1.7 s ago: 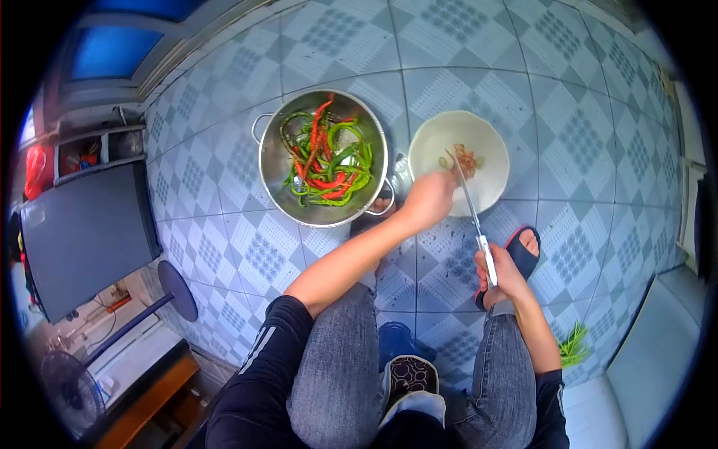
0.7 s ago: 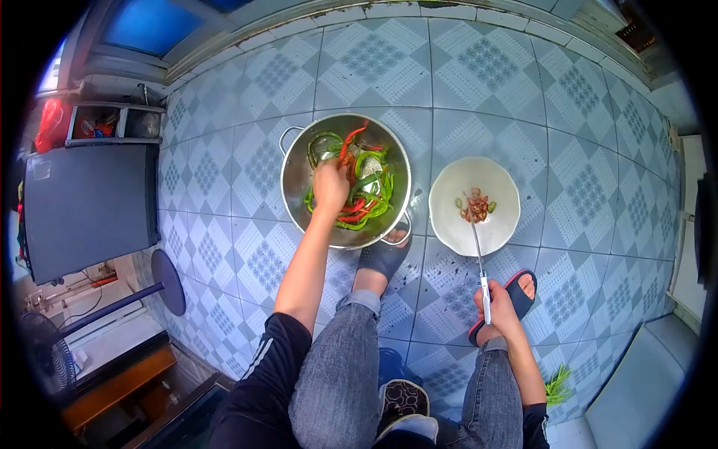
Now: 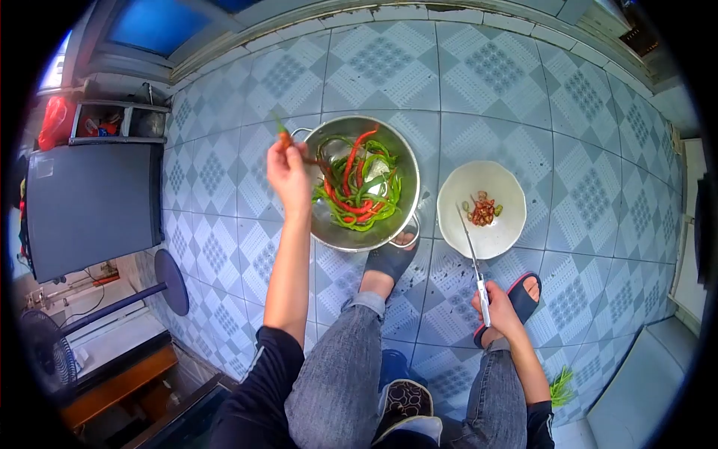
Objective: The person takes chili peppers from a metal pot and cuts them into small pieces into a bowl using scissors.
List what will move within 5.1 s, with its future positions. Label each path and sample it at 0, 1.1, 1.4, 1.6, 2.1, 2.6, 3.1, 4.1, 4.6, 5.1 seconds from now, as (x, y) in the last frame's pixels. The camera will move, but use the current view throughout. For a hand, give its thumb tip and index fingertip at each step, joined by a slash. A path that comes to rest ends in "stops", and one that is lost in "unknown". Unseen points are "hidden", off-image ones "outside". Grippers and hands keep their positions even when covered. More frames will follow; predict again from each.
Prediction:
white-handled scissors: (477, 271) (411, 223) (406, 213) (424, 224) (490, 284) (487, 276) stops
long red chili pepper with green tip: (301, 154) (360, 233) (360, 220) (376, 224) (447, 275) (445, 268) (441, 262) (445, 265) (443, 266) (446, 254)
left hand: (293, 141)/(292, 135) (372, 194)/(382, 191) (362, 186)/(372, 184) (376, 192)/(386, 188) (472, 247)/(480, 240) (468, 245)/(476, 238) (464, 238)/(473, 232) (468, 239)/(474, 234) stops
right hand: (470, 299)/(479, 293) (412, 249)/(421, 252) (402, 227)/(417, 246) (427, 254)/(435, 255) (488, 316)/(486, 306) (483, 301)/(490, 301) (483, 300)/(486, 304) (481, 302)/(489, 299) (481, 298)/(492, 299) (481, 304)/(492, 298)

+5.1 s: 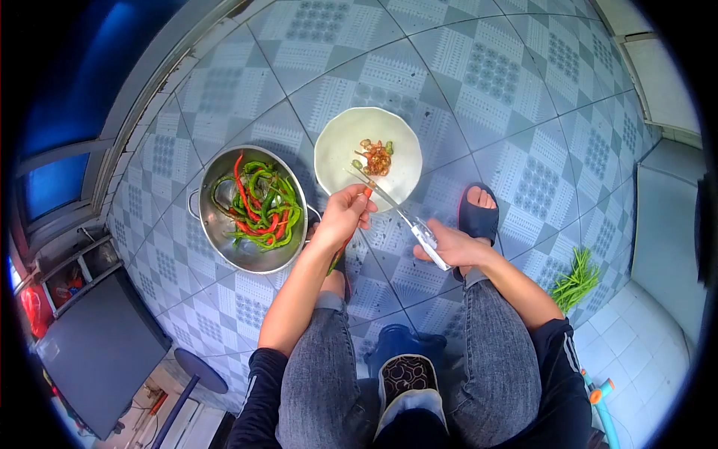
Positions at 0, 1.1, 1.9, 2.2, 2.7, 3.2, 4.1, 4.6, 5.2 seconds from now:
long red chili pepper with green tip: (350, 224) (364, 197) (365, 193) (367, 196) (366, 195) (366, 192) stops

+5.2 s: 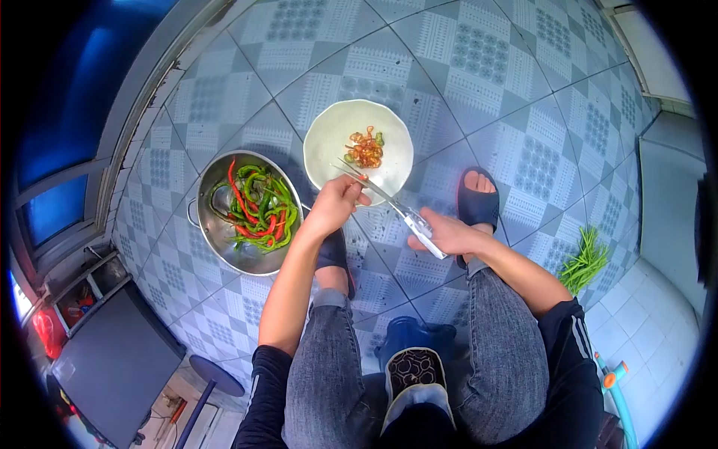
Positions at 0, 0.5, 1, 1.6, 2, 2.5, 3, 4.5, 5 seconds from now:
long red chili pepper with green tip: (359, 182) (361, 186) (363, 187) (359, 184) (362, 182) (357, 186) (339, 216) (344, 215) (348, 220)
right hand: (409, 242)/(424, 225) (408, 241)/(427, 224) (405, 236)/(423, 229) (408, 237)/(421, 227) (408, 232)/(425, 234) (406, 237)/(418, 229) (406, 230)/(425, 239) (416, 226)/(425, 232) (411, 230)/(422, 231)

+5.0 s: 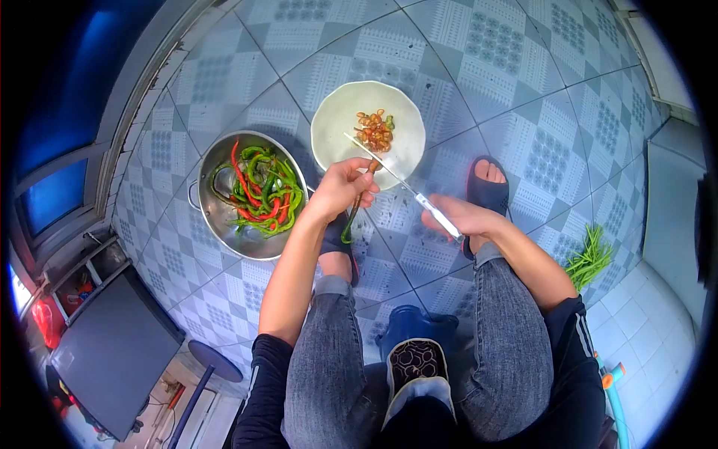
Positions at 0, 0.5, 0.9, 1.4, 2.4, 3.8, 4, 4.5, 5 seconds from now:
long red chili pepper with green tip: (356, 204) (355, 204) (355, 201) (356, 200) (359, 196) (361, 198) (362, 197) (362, 196) (368, 162)

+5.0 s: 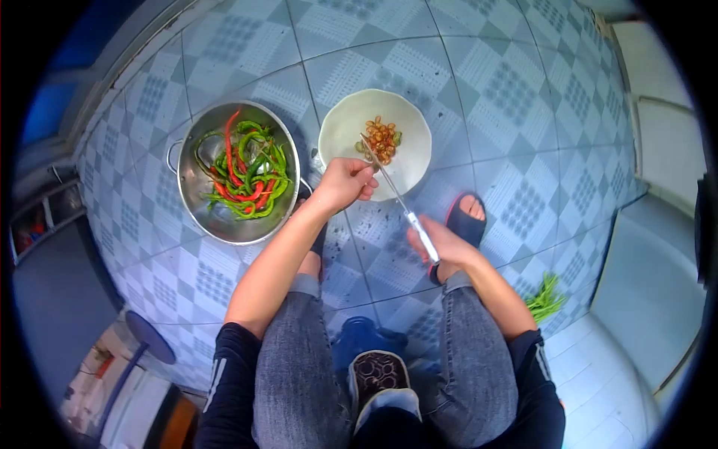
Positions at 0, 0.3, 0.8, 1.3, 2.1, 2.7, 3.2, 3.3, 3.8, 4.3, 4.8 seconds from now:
white-handled scissors: (405, 208) (404, 210) (410, 203) (423, 203) (415, 211) (403, 208) (408, 206) (417, 196) (402, 207) (403, 206) (400, 213)
long red chili pepper with green tip: (371, 171) (372, 173) (374, 165) (390, 214) (370, 187) (363, 189) (359, 199) (350, 194) (361, 182) (367, 181) (369, 183)
left hand: (373, 167)/(377, 172) (371, 171)/(375, 176) (374, 165)/(377, 169) (375, 223)/(378, 210) (372, 193)/(379, 188) (368, 181)/(378, 181) (359, 172)/(378, 169) (351, 169)/(369, 165) (368, 179)/(376, 175) (370, 181)/(376, 183) (373, 180)/(380, 182)
right hand: (406, 235)/(410, 231) (405, 238)/(410, 232) (408, 225)/(417, 229) (418, 229)/(428, 227) (416, 239)/(420, 231) (409, 251)/(428, 225) (409, 238)/(409, 227) (412, 229)/(413, 225) (407, 248)/(422, 224) (407, 250)/(431, 226) (404, 243)/(419, 233)

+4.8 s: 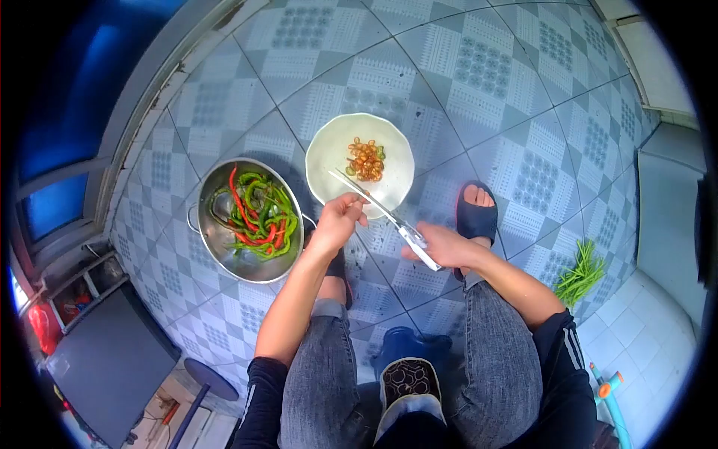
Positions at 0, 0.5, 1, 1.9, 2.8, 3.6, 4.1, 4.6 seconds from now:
long red chili pepper with green tip: (359, 203) (369, 190) (359, 198) stops
left hand: (361, 200)/(370, 199) (368, 186)/(376, 191) (362, 194)/(369, 202) stops

